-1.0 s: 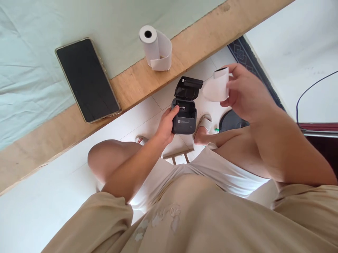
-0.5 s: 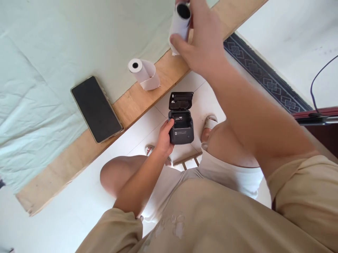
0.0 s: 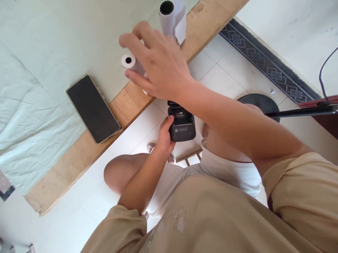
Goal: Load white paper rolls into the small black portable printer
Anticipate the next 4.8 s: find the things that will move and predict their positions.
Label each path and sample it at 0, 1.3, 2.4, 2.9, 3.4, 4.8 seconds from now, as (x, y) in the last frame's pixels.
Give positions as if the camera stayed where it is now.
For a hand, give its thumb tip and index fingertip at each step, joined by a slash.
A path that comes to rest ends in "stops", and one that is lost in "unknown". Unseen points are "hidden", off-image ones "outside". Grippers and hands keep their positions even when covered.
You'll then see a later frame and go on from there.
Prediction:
small black portable printer: (182, 123) (185, 121) (182, 118) (190, 118) (190, 120) (186, 119)
thick white paper roll with narrow core: (133, 65) (190, 110) (181, 115) (191, 118) (190, 132) (186, 118)
left hand: (176, 112)/(178, 116) (179, 108)/(180, 115) (183, 115)/(178, 114) (194, 129)/(184, 110) (186, 120)/(184, 110) (177, 108)/(179, 114)
right hand: (135, 68)/(129, 48) (188, 116)/(179, 106) (184, 120)/(188, 123) (196, 88)/(193, 76) (189, 120)/(183, 106) (191, 113)/(191, 115)

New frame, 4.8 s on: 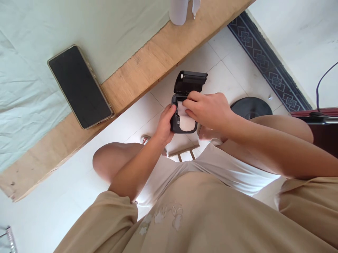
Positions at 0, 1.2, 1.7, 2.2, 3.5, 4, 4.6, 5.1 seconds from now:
small black portable printer: (184, 113) (176, 114) (176, 117) (178, 115) (182, 112) (184, 113) stops
thin white paper roll with wide black core: (179, 11) (179, 11) (188, 8) (198, 4) (185, 101) (187, 103) (187, 111) (186, 124)
thick white paper roll with narrow core: (185, 112) (119, 21) (122, 39) stops
left hand: (176, 100)/(178, 107) (166, 103)/(170, 109) (165, 105)/(169, 112) (168, 103)/(173, 110) (178, 105)/(176, 107) (182, 105)/(178, 106) (186, 117)/(180, 107) (181, 110)/(180, 106)
right hand: (190, 107)/(190, 109) (132, 44)/(113, 15) unknown

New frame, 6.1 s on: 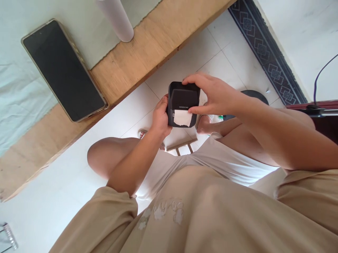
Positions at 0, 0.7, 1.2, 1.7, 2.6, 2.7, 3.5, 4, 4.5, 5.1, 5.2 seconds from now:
small black portable printer: (183, 104) (186, 106) (182, 107) (181, 109) (180, 111) (180, 110) (180, 107) stops
thin white paper roll with wide black core: (183, 117) (188, 103) (203, 81) (203, 53) outside stops
thick white paper roll with narrow core: (117, 18) (117, 18) (117, 18) (117, 18) (108, 9) (107, 2) (195, 98) (195, 103) (183, 96) (180, 103) (176, 100)
left hand: (167, 87)/(172, 96) (180, 92)/(178, 98) (178, 92)/(176, 101) (177, 96)/(176, 103) (174, 97)/(173, 104) (175, 96)/(173, 104) (174, 94)/(175, 101) (175, 92)/(176, 101) (175, 94)/(174, 101) (176, 96)/(172, 101) (180, 103)/(173, 100)
right hand: (188, 109)/(179, 87) (192, 100)/(190, 101) (205, 87)/(197, 70) unknown

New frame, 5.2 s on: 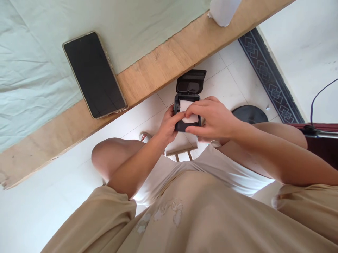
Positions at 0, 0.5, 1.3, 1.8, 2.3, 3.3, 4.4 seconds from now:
small black portable printer: (187, 112) (193, 112) (195, 113) (188, 112) (189, 111) (192, 116) (184, 114)
thick white paper roll with narrow core: (187, 108) (194, 112) (195, 126) (187, 124) (188, 123) (191, 114) (147, 36)
left hand: (190, 111)/(182, 107) (195, 121)/(187, 105) (197, 118)/(188, 102) (182, 98)/(184, 105) (177, 96)/(182, 106) (191, 104)/(187, 111) (179, 100)/(177, 109)
right hand: (187, 121)/(189, 118) (206, 85)/(209, 80) (197, 111)/(193, 94) (191, 113)/(185, 94) (195, 115)/(187, 96) (197, 112)/(192, 107) (154, 48)/(140, 26)

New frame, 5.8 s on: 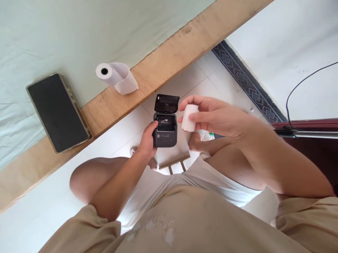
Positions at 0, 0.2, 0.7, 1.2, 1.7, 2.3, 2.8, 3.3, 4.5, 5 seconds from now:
small black portable printer: (165, 129) (166, 129) (167, 128) (164, 126) (171, 129) (165, 129) (167, 128) (167, 127) (163, 131) (156, 132)
thin white paper roll with wide black core: (190, 117) (183, 114) (171, 116) (166, 123) (173, 129) (167, 141) (169, 139) (168, 125) hidden hidden
left hand: (158, 118)/(161, 125) (160, 118)/(163, 124) (160, 116)/(163, 122) (160, 121)/(160, 124) (169, 136)/(166, 124) (152, 118)/(162, 122) (152, 116)/(158, 123) (159, 119)/(163, 123) (154, 121)/(160, 125) (147, 123)/(153, 127)
right hand: (186, 119)/(183, 108) (184, 122)/(172, 104) (177, 120)/(160, 110) (167, 130)/(167, 131) (174, 101)/(174, 95) (165, 129)/(160, 113) (172, 135)/(163, 114) (172, 119)/(171, 118) unknown

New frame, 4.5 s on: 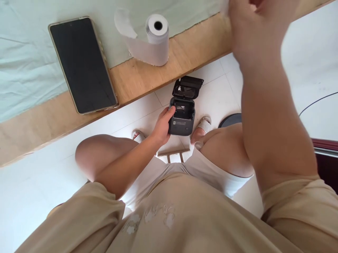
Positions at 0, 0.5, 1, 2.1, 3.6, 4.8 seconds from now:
thick white paper roll with narrow core: (158, 39) (158, 39) (201, 37) (196, 108) (187, 115) (184, 128)
left hand: (178, 102)/(178, 110) (170, 102)/(172, 110) (169, 100)/(171, 109) (178, 97)/(182, 105) (188, 113)/(183, 109) (181, 105)/(183, 109)

